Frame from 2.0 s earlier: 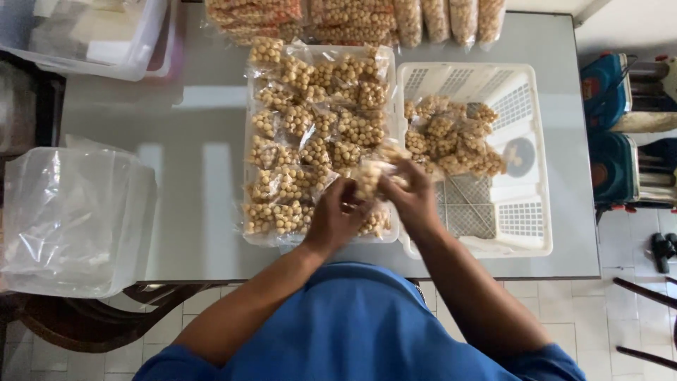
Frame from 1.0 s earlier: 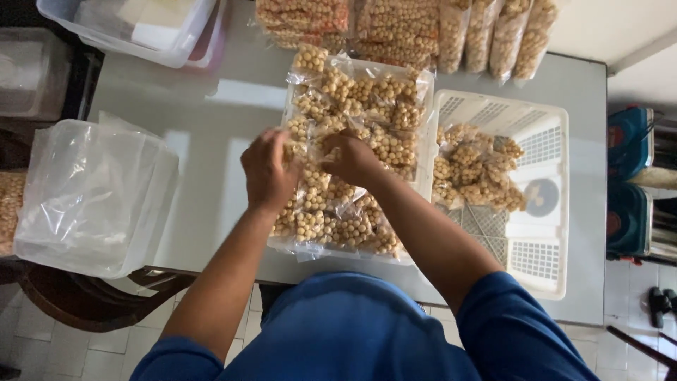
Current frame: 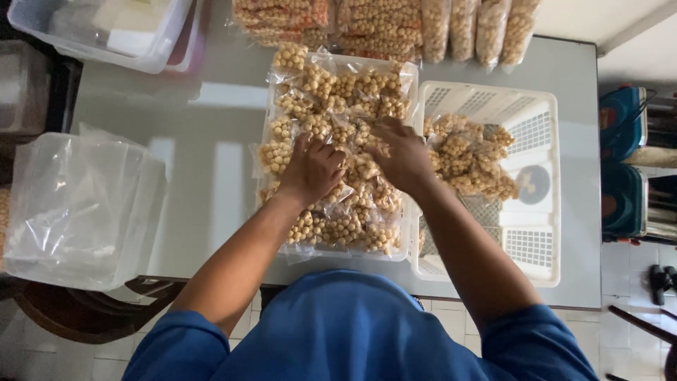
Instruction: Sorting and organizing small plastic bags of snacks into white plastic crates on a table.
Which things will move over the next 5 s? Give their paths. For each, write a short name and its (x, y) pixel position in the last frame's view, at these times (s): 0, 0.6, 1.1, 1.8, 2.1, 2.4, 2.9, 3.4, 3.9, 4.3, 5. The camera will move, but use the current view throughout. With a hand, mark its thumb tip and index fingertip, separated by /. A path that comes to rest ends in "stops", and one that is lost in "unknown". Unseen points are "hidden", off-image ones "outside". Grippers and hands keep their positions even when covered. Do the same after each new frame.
small clear bag of round snacks: (426, 243) (423, 248) (423, 243) (458, 182) hidden hidden hidden hidden hidden hidden hidden
small clear bag of round snacks: hidden hidden hidden hidden hidden hidden (435, 160) (434, 193) (428, 184) (301, 124) (285, 129)
small clear bag of round snacks: hidden hidden hidden hidden hidden hidden hidden (450, 163) (452, 156) (436, 168) (377, 152)
small clear bag of round snacks: hidden hidden hidden hidden hidden hidden hidden (462, 156) (476, 146) (455, 149) (393, 165)
left hand: (344, 172)/(339, 157) (373, 173)/(388, 160) (354, 180)/(373, 167) (337, 171)/(343, 140) (312, 181)/(311, 146) (308, 186)/(306, 155) (311, 191)/(313, 166) (314, 191)/(313, 162) (427, 223)/(422, 178) (298, 123)/(296, 117) (374, 163)/(375, 164)
right hand: (363, 149)/(370, 132) (414, 241)/(417, 229) (416, 240)/(421, 234) (456, 187)/(464, 190) (436, 153)/(442, 151) (418, 202)/(437, 150) (416, 180)/(421, 153) (441, 170)/(458, 154) (458, 131)/(464, 129) (441, 151)/(441, 144) (389, 163)/(379, 170)

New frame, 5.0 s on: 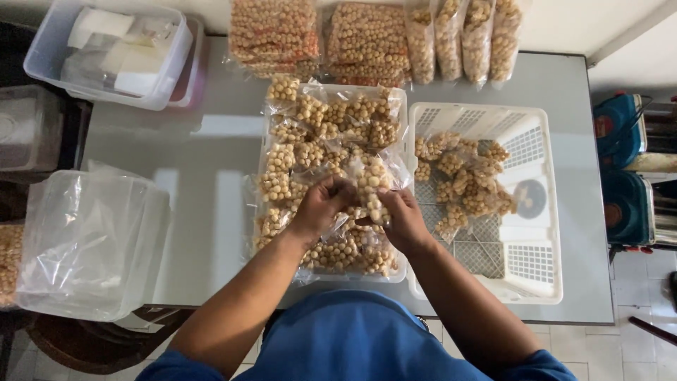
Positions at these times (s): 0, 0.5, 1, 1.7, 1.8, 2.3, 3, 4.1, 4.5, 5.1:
small clear bag of round snacks: (362, 178) (299, 136) (311, 143) hidden hidden hidden hidden hidden hidden hidden
small clear bag of round snacks: (378, 190) (373, 165) (347, 143) (362, 161) (362, 161) hidden hidden hidden hidden hidden
small clear bag of round snacks: hidden hidden hidden hidden (470, 159) (466, 193) (386, 156) stops
small clear bag of round snacks: (453, 220) (453, 220) (453, 220) (453, 220) (453, 220) (453, 220) (453, 220) (430, 207) hidden hidden
left hand: (359, 188)/(360, 190) (299, 139)/(295, 139) (348, 159)/(342, 128) (311, 175)/(312, 169) (320, 159)/(319, 150) (362, 171)/(371, 161) (381, 163)/(381, 137) (321, 190)/(316, 163) (314, 206)/(305, 184) (315, 192)/(301, 162)
right hand: (375, 188)/(366, 194) (374, 185)/(374, 163) (349, 150)/(350, 140) (414, 142)/(422, 137) (459, 157)/(468, 147) (452, 209)/(469, 189) (417, 142)/(418, 135) (421, 213)/(428, 203) (425, 193)/(450, 147) (438, 187)/(457, 170)

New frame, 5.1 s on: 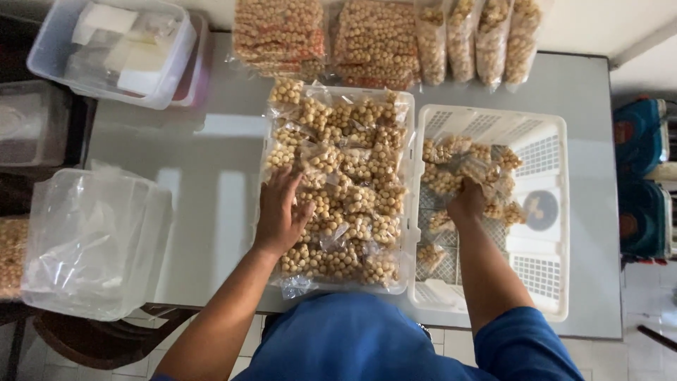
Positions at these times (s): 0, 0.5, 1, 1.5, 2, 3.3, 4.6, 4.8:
small clear bag of round snacks: (446, 182) (431, 192) (313, 161) (305, 124) (281, 125) stops
small clear bag of round snacks: (473, 171) (458, 181) (420, 175) (386, 171) (332, 140) (335, 121) (320, 125) (320, 125)
small clear bag of round snacks: (487, 180) (479, 189) (443, 199) (400, 201) (369, 196) (402, 147) (384, 138) (386, 137)
left hand: (315, 201)/(301, 170) (383, 222)/(369, 180) (309, 169)/(313, 150) (322, 124)/(310, 119) (327, 129)/(323, 133) (348, 125)/(336, 114) (394, 158)/(394, 134) (389, 175)/(390, 149)
right hand: (444, 195)/(465, 178) (439, 185)/(452, 167) (414, 203)/(419, 195) (380, 214)/(385, 195) (358, 222)/(358, 192) (390, 154)/(394, 132) (462, 180)/(495, 152) (460, 208)/(495, 173)

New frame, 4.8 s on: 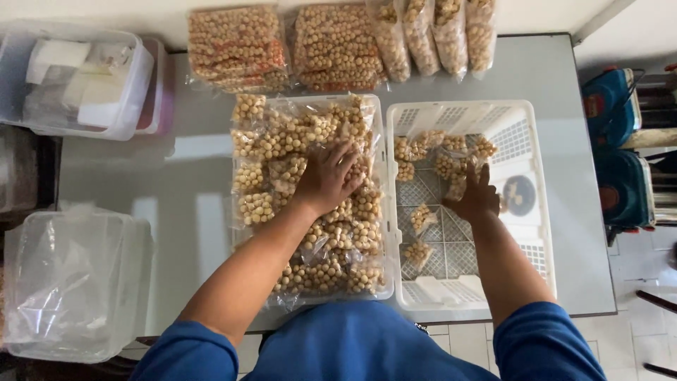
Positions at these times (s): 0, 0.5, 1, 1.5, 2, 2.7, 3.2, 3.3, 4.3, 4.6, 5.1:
small clear bag of round snacks: (249, 107) (249, 107) (249, 107) (261, 113) (250, 114) hidden hidden hidden hidden hidden hidden
small clear bag of round snacks: (449, 166) (438, 157) (448, 165) (432, 163) (355, 180) (257, 112) (241, 108) (244, 108) (244, 114) stops
small clear bag of round snacks: hidden (451, 148) (454, 164) (455, 170) (391, 175) (358, 148) (291, 116) (294, 116) (302, 110) stops
left hand: (359, 180)/(357, 154) (333, 173)/(317, 136) (293, 155)/(268, 127) (290, 129)/(280, 113) (367, 184)/(366, 174) (252, 111)/(248, 103) (292, 116)/(284, 102) (291, 118)/(282, 103) (293, 126)/(299, 111) (297, 133)/(299, 115) (299, 136)/(300, 117)
right hand: (438, 201)/(469, 163) (430, 173)/(444, 144) (443, 173)/(453, 171) (443, 178)/(445, 163) (387, 190)/(378, 177) (359, 172)/(371, 158) (301, 130)/(286, 99) (302, 127)/(290, 90) (414, 157)/(443, 133) (399, 150)/(418, 142) (414, 156)/(418, 153)

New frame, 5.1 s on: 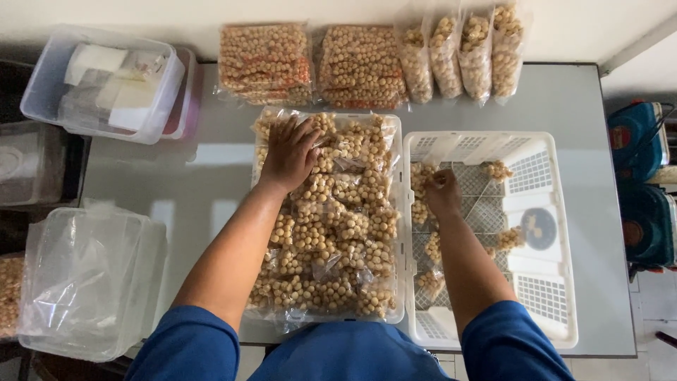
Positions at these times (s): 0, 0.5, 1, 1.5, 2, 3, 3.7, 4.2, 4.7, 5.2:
small clear bag of round snacks: (428, 176) (401, 128) (360, 131) (337, 128) stops
small clear bag of round snacks: (420, 180) (406, 141) (384, 135) (388, 144) (303, 236) (263, 264) (251, 274) (256, 283) stops
small clear bag of round snacks: (434, 247) (434, 247) (434, 247) (434, 247) (434, 247) (440, 255) (330, 285) (326, 292) (333, 290) hidden
small clear bag of round snacks: (429, 284) (429, 284) (429, 284) (429, 284) (429, 284) (429, 284) (429, 284) (426, 282) (422, 281) (365, 282)
left hand: (317, 151)/(319, 133) (318, 149)/(320, 127) (343, 141)/(342, 126) (387, 160)/(373, 129) (299, 236)/(296, 232) (262, 273)/(256, 263) (299, 296)/(284, 280) (319, 288)/(319, 267) (328, 300)/(332, 275) (347, 304)/(353, 278)
right hand: (430, 179)/(434, 175) (407, 136)/(407, 126) (377, 126)/(371, 111) (394, 111)/(396, 113) (421, 271)/(428, 219) (432, 259)/(436, 246) (325, 295)/(326, 272) (393, 250)/(394, 245) (415, 288)/(425, 272) (419, 252)/(423, 245)

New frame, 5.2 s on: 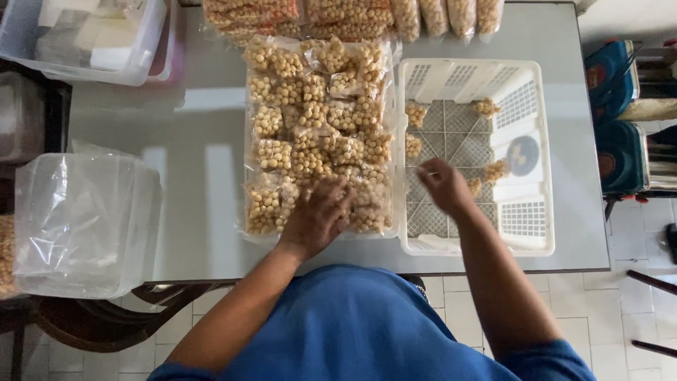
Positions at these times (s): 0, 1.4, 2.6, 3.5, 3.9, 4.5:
small clear bag of round snacks: (473, 186) (491, 179) (461, 109) (456, 107) stops
small clear bag of round snacks: (495, 170) (501, 173) (486, 108) (457, 136) (452, 142) (450, 146)
left hand: (350, 218)/(355, 193) (367, 215)/(379, 199) (372, 211)/(384, 193) (373, 204)/(384, 190) (371, 206)/(382, 191) (352, 175)/(350, 139)
right hand: (415, 172)/(419, 168) (482, 193)/(488, 168) (452, 118)/(470, 105) (451, 106)/(482, 98) (455, 108)/(461, 107) (459, 108)/(461, 122)

